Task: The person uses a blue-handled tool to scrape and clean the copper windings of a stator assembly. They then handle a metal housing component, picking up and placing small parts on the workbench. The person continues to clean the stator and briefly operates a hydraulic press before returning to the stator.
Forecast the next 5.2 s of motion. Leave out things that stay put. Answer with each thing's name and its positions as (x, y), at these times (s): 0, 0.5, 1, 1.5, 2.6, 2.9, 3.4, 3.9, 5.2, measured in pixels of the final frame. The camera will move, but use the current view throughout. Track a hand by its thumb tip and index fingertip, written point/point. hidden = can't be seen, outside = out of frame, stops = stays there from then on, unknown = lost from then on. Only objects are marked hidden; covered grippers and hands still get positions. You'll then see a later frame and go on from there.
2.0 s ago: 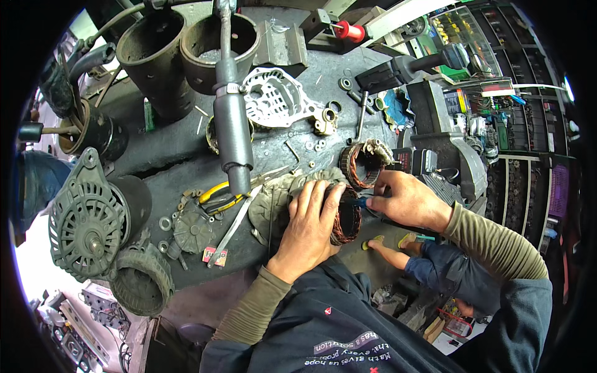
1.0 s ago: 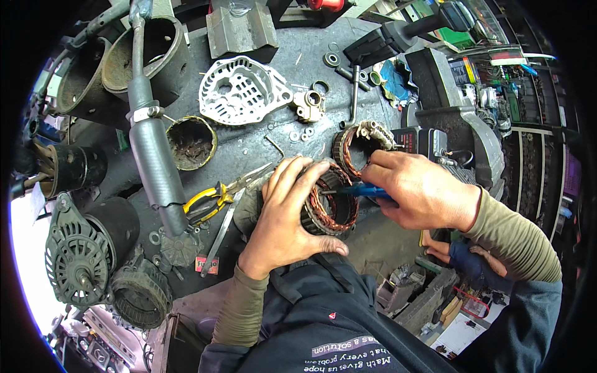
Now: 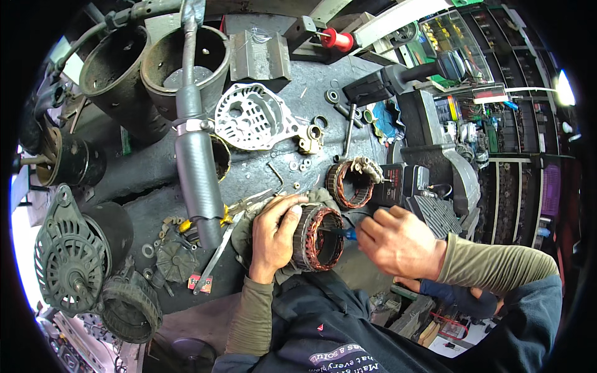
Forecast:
alternator housing with copper-wound stator: (316, 238) (316, 245) (317, 243) (317, 248) (311, 243) (308, 247) stops
blue-handled screwdriver: (352, 235) (354, 246) (351, 243) (356, 256) (340, 264) (345, 255) (340, 264) (349, 245) (339, 262)
left hand: (297, 207)/(302, 199) (302, 219)/(304, 209) (307, 214)/(305, 205) (310, 224)/(309, 212) (298, 229)/(305, 221) (294, 231)/(300, 223) (295, 228)/(299, 222) (292, 225)/(297, 217) (292, 231)/(297, 222)
right hand: (368, 248)/(369, 235) (364, 259)/(370, 243) (367, 263)/(368, 246) (361, 270)/(370, 261) (372, 314)/(375, 305) (374, 296)/(368, 298) (368, 319)/(375, 302) (369, 293)/(362, 297) (365, 321)/(372, 303)

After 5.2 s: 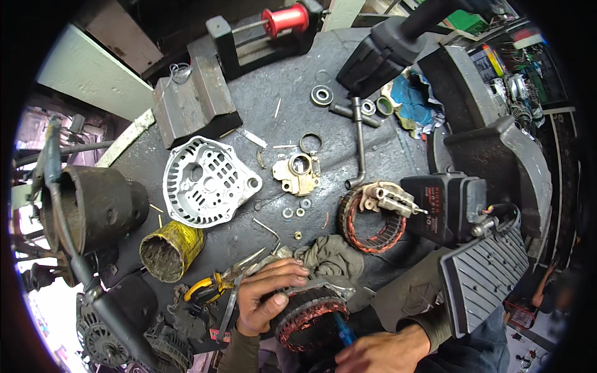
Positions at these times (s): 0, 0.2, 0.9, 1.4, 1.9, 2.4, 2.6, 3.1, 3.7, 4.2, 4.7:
alternator housing with copper-wound stator: (312, 316) (310, 316) (311, 315) (310, 313) (311, 297) (311, 293) (314, 290) (320, 291) (325, 290) (338, 294) (343, 271)
blue-handled screwdriver: (346, 334) (347, 334) (347, 335) (340, 329) (339, 370) (337, 358) (349, 352) (359, 348) (369, 343) (394, 317) (384, 301)
left hand: (287, 301)/(302, 280) (286, 303)/(302, 283) (290, 299)/(305, 278) (286, 292)/(302, 272) (273, 274)/(287, 257) (274, 272)/(288, 258) (274, 272)/(287, 258) (277, 276)/(287, 262) (286, 275)/(292, 262) (296, 278)/(306, 264) (307, 256)/(304, 244)
right hand: outside outside outside outside outside outside (378, 367)/(372, 365) (396, 355)/(385, 355) (378, 345)/(381, 332) (418, 315)/(405, 302) (414, 304)/(408, 283)

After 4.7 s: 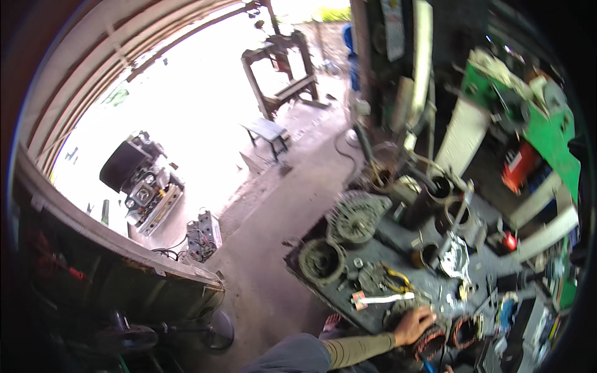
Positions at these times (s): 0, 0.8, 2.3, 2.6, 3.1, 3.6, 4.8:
alternator housing with copper-wound stator: (429, 341) hidden (422, 344) (416, 341) (417, 342) (409, 334) (416, 337)
blue-handled screwdriver: (430, 367) hidden (425, 365) (420, 360) (416, 359) hidden (418, 355)
left hand: (435, 318)/(430, 316) (438, 324)/(446, 320) (430, 337)/(439, 336) (434, 324)/(433, 331) (434, 328)/(435, 332) (427, 317)/(427, 323) (417, 334)/(428, 332)
right hand: outside/(445, 370) (436, 370)/(444, 361) (430, 372)/(442, 365) (418, 368)/(426, 368) outside (402, 362)/(410, 353) outside

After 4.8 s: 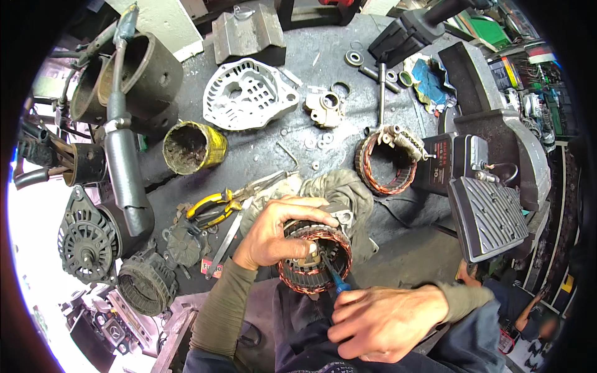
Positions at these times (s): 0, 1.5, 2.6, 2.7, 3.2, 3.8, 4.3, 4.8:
blue-handled screwdriver: (341, 286) (346, 299) (311, 302) (311, 300) (312, 300) (313, 302) (315, 316) (315, 311)
left hand: (308, 257)/(329, 221) (307, 268)/(333, 228) (310, 243)/(330, 214) (309, 243)/(331, 214) (311, 244)/(331, 212) (316, 215)/(327, 204) (312, 292)/(323, 276) (309, 295)/(338, 275)
right hand: (356, 362)/(360, 349) (354, 361)/(365, 353) (313, 361)/(318, 358) (311, 360)/(316, 357) (313, 358)/(318, 356) (305, 327)/(295, 309) (307, 325)/(322, 299) (306, 340)/(326, 329)

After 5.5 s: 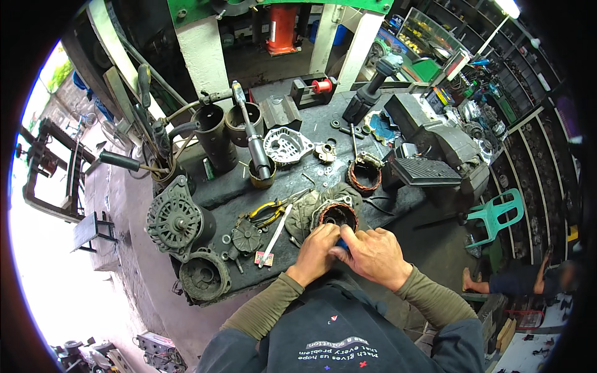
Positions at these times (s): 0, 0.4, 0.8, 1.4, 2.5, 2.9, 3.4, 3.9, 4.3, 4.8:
blue-handled screwdriver: (342, 243) (340, 242) (338, 241) (341, 240) (341, 254) (341, 259) (335, 243) (339, 251) (335, 250) (334, 242)
left hand: (339, 252)/(345, 226) (335, 251)/(346, 227) (322, 238)/(335, 214) (336, 214)/(337, 203) (331, 224)/(336, 207) (330, 231)/(334, 213) stops
right hand: (345, 253)/(351, 240) (344, 249)/(348, 241) (352, 258)/(352, 246) (345, 246)/(355, 245) (345, 275)/(332, 274) (367, 287)/(367, 285) (351, 282)/(350, 279) (348, 278)/(357, 273) (355, 290)/(352, 284) (338, 266)/(344, 269)

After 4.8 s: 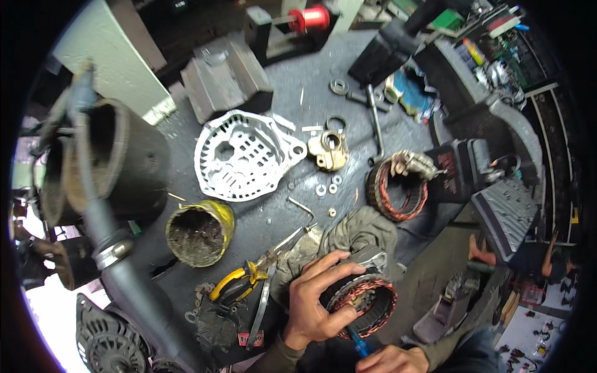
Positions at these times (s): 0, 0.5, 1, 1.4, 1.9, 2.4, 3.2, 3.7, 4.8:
alternator housing with copper-wound stator: (360, 300) (358, 302) (357, 300) (351, 292) (346, 287) (347, 288) (339, 292) (343, 289) outside
blue-handled screwdriver: (360, 347) (361, 347) (361, 349) (444, 276) (364, 229) stops
dirty gray rag: (343, 241) (343, 241) (343, 241) (343, 241) (343, 241) (343, 241) (343, 241) (343, 241) (335, 291)
left hand: (348, 311)/(353, 268) (345, 311)/(351, 267) (344, 300)/(350, 261) (351, 321)/(309, 260) (356, 321)/(306, 266) (358, 320)/(313, 267) (351, 305)/(313, 259) (356, 308)/(322, 257) outside
right hand: outside outside outside (424, 294)/(423, 276) (377, 264)/(384, 229) (362, 273)/(371, 240) (323, 305)/(321, 259) (341, 284)/(341, 244) (371, 300)/(360, 291)

